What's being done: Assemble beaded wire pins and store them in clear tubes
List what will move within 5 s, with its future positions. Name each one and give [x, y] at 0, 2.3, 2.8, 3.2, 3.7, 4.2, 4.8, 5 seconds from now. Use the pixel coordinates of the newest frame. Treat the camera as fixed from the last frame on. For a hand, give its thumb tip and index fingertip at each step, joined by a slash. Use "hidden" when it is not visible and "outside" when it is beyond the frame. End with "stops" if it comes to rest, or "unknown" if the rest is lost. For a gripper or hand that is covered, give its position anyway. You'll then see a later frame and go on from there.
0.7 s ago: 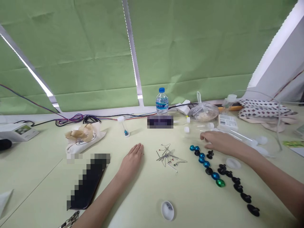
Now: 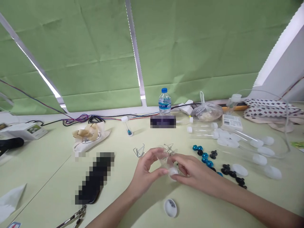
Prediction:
clear tube with white cap: [169, 164] hidden [147, 146] stops
shiny blue bead: hidden [180, 186] [180, 186] [180, 186] [180, 186] [180, 186] [179, 185] [173, 178]
bent wire pin with small bead: hidden hidden [175, 167] [175, 167] [175, 167] [177, 168] [187, 158] [188, 163]
bent wire pin with small blue bead: hidden hidden hidden hidden hidden [156, 165] [151, 160] [151, 160]
left hand: [168, 167]/[165, 153] [151, 158]/[154, 152] [165, 168]/[168, 167] [163, 167]/[167, 165] [161, 168]/[162, 173] [154, 168]/[155, 173] [182, 190]/[184, 187] [176, 183]/[175, 179]
right hand: [172, 174]/[170, 168] [184, 200]/[185, 210] unknown

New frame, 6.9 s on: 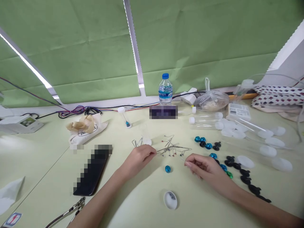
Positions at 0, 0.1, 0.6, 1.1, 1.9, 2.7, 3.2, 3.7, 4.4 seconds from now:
bent wire pin with small bead: [185, 163] [185, 163] [185, 163] [185, 164] [187, 155] [185, 159] [184, 161] stops
bent wire pin with small blue bead: [155, 153] [155, 149] [149, 150] [151, 151] [151, 151] [151, 151] [150, 157] [158, 160] [159, 165]
left hand: [154, 154]/[156, 157] [153, 151]/[155, 153] [148, 152]/[150, 153] [149, 137]/[146, 134] [139, 145]/[141, 146] [141, 162]/[146, 162] [142, 161]/[148, 162] [168, 162]/[168, 166] [166, 166]/[169, 170]
right hand: [186, 162]/[188, 169] [187, 162]/[188, 169] [186, 162]/[188, 170] [186, 163]/[187, 170] [188, 157]/[190, 163] [188, 160]/[187, 164] [187, 162]/[187, 167] stops

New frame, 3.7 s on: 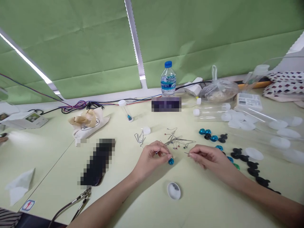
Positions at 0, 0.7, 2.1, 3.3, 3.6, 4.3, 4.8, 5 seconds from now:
bent wire pin with small bead: [187, 153] [187, 154] [187, 154] [201, 139] [225, 128] [218, 131] [215, 132] [214, 132]
left hand: [171, 155]/[172, 159] [169, 159]/[173, 163] [166, 152]/[170, 154] [142, 136]/[145, 138] [146, 141]/[149, 143] [139, 141]/[140, 144] [133, 144]/[139, 146] [132, 146]/[140, 145]
right hand: [190, 154]/[190, 160] [190, 155]/[191, 161] [190, 154]/[191, 160] [204, 141]/[202, 145] [226, 130]/[223, 133] [218, 134]/[214, 137] [216, 135]/[212, 139] [215, 135]/[212, 139]

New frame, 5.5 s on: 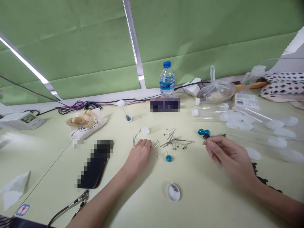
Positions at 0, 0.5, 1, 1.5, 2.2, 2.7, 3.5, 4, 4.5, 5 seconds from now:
white cap dish of tiny beads: [173, 193] [173, 193] [173, 193] [173, 193] [173, 193] [175, 193] [176, 180] stops
bent wire pin with small bead: [205, 140] [195, 145] [193, 146] [194, 145] [187, 174] [181, 186] [183, 179] [183, 184] stops
left hand: [148, 147]/[150, 152] [151, 148]/[151, 153] [151, 148]/[151, 152] [152, 145]/[151, 150] [156, 184]/[155, 183] [176, 202]/[177, 191] [176, 187]/[179, 180] [176, 186]/[179, 182] stops
right hand: [208, 142]/[206, 146] [198, 147]/[197, 152] [196, 147]/[195, 153] [197, 147]/[195, 153] [191, 171]/[190, 176] [186, 185]/[186, 189] [201, 182]/[187, 181] [198, 185]/[188, 186] [200, 187]/[187, 186] [199, 188]/[188, 186]

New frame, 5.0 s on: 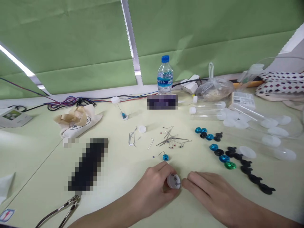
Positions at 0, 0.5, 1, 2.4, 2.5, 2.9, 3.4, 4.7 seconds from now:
bent wire pin with small bead: [180, 184] [179, 184] [179, 184] [179, 177] [180, 177] [179, 178] [179, 180] [185, 165]
left hand: [173, 188]/[175, 184] [174, 188]/[175, 182] [174, 190]/[175, 183] [172, 187]/[177, 181] [173, 187]/[178, 181] [173, 187]/[178, 180] [173, 187]/[177, 180] [162, 163]/[162, 167]
right hand: [197, 189]/[184, 186] [200, 190]/[184, 187] [196, 192]/[185, 193] [191, 181]/[188, 185] [191, 181]/[187, 185] [190, 181]/[188, 185] [194, 184]/[187, 186] [187, 164]/[190, 170]

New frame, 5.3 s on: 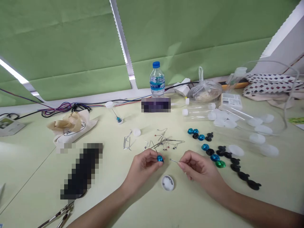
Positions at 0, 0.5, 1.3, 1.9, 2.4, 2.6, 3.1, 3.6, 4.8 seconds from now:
shiny blue bead: [160, 159] [159, 161] [160, 166] [163, 171] [161, 172] [161, 176] [153, 163] [157, 168] [153, 162]
bent wire pin with small bead: [175, 161] [174, 165] [171, 168] [171, 171] [170, 173] [171, 175] [168, 166] [170, 169] [167, 166]
bent wire pin with small blue bead: [156, 151] [156, 151] [154, 154] [159, 157] [167, 159] [166, 178] [149, 168] [148, 172] [156, 167]
left hand: [163, 162]/[162, 161] [160, 159]/[160, 160] [162, 166]/[161, 164] [166, 172]/[167, 170] [166, 175]/[169, 174] [165, 177]/[172, 179] [161, 165]/[163, 168] [163, 169]/[166, 173] [160, 164]/[162, 168]
right hand: [179, 162]/[184, 169] [178, 165]/[182, 172] [176, 169]/[178, 174] [176, 172]/[179, 178] [175, 173]/[179, 181] [173, 173]/[178, 182] [179, 180]/[175, 173] [175, 166]/[177, 178] [177, 178]/[170, 169]

